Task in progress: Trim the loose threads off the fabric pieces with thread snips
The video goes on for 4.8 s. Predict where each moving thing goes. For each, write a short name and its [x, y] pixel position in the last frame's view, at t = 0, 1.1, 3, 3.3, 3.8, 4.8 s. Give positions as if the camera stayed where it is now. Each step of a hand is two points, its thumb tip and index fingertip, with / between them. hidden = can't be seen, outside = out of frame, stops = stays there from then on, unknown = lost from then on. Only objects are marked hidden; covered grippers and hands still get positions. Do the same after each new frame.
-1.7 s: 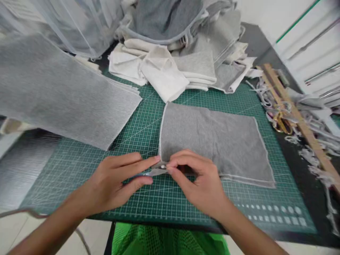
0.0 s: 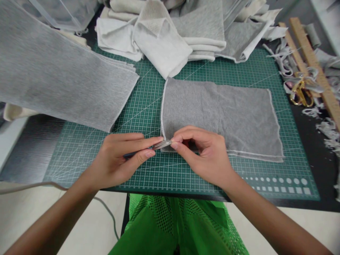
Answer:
blue-handled thread snips: [150, 148] [136, 139] hidden [134, 138] [135, 134] [130, 139]
left hand: [152, 151]/[164, 139] [143, 141]/[150, 128] unknown
right hand: [172, 143]/[171, 147] [181, 137]/[173, 136] outside outside [312, 165]/[302, 152] [164, 151]/[162, 153]

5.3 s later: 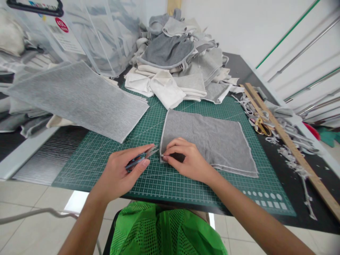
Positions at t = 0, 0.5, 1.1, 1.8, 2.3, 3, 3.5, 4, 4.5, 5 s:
blue-handled thread snips: [142, 157] [156, 161] [160, 157] [160, 157] [151, 154] [145, 152] stops
left hand: [148, 160]/[154, 147] [155, 164]/[165, 148] [158, 159]/[165, 147] [156, 158]/[164, 149] [152, 155]/[160, 145] [149, 153]/[155, 142] [147, 151]/[151, 141] stops
right hand: [165, 157]/[164, 161] [169, 154]/[167, 158] [169, 154]/[169, 158] [169, 153]/[168, 156] [169, 153]/[169, 157] [197, 150]/[196, 150] unknown

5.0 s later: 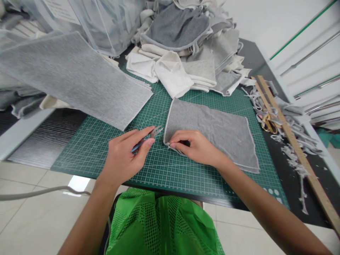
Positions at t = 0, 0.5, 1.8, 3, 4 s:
blue-handled thread snips: [146, 140] [160, 151] [168, 145] [184, 143] [184, 140]
grey fabric piece with white stitched edges: [211, 135] [214, 135] [215, 135] [219, 138] [218, 140]
left hand: [152, 140]/[156, 128] [161, 152]/[168, 138] [163, 150]/[174, 137] [188, 142]/[186, 126] [188, 138]/[186, 127]
right hand: [170, 145]/[168, 150] [175, 141]/[174, 145] [179, 141]/[177, 143] [191, 126]/[186, 131] [192, 125]/[189, 128]

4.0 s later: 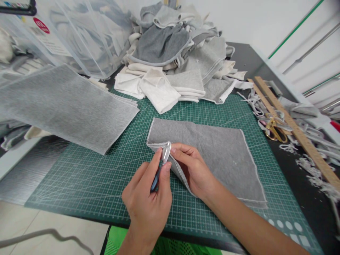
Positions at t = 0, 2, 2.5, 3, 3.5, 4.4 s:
blue-handled thread snips: [161, 166] hidden [111, 167] stops
grey fabric piece with white stitched edges: [209, 159] [192, 162] stops
right hand: [168, 149]/[167, 151] [184, 138]/[181, 145] [172, 148]/[169, 152] [290, 124]/[287, 123] [311, 148]/[307, 144] [249, 171]/[246, 164]

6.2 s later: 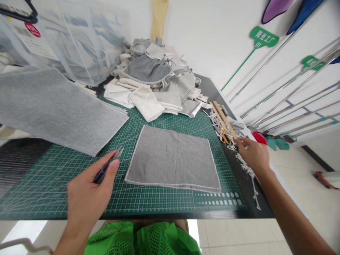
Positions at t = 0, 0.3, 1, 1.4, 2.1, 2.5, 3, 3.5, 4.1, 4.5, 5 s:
blue-handled thread snips: [108, 166] [108, 165] [108, 165] [109, 165] [109, 161] [110, 168] [128, 165] [129, 162] [137, 161] [138, 160] [197, 169]
grey fabric piece with white stitched edges: [173, 159] [173, 159] [173, 159] [173, 159] [173, 159] [173, 159] [173, 159] [176, 159] [178, 161] [178, 163] [187, 156]
left hand: [116, 161]/[113, 153] [117, 161]/[114, 152] [116, 161]/[114, 152] [116, 162]/[115, 152] [114, 161]/[116, 151] [122, 161]/[116, 147] [139, 165]/[131, 158] [140, 161]/[136, 163] [141, 162]/[138, 167] [140, 161]/[136, 166] [188, 173]/[185, 173]
right hand: [236, 141]/[237, 140] [236, 144]/[236, 146] [231, 149]/[224, 141] [210, 162]/[205, 156] [195, 171]/[192, 161] [196, 172]/[195, 161] [196, 172]/[194, 161] [197, 172]/[194, 162] [154, 131]/[143, 126] [151, 133]/[145, 133] [192, 129]/[191, 127]

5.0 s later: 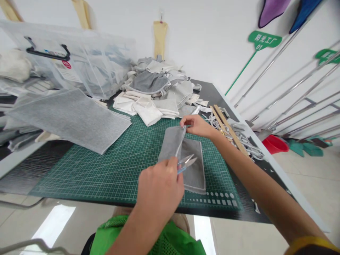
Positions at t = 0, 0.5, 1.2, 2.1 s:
blue-handled thread snips: [183, 165] [184, 177] [189, 191] [162, 175]
grey fabric piece with white stitched edges: [181, 156] [185, 160] [185, 163] [182, 162]
left hand: [174, 168]/[173, 169] [191, 184]/[183, 162] [184, 192]/[192, 180] [159, 173]/[160, 163]
right hand: [183, 131]/[182, 129] [197, 140]/[200, 138] [206, 141]/[205, 138] [186, 144]/[191, 138]

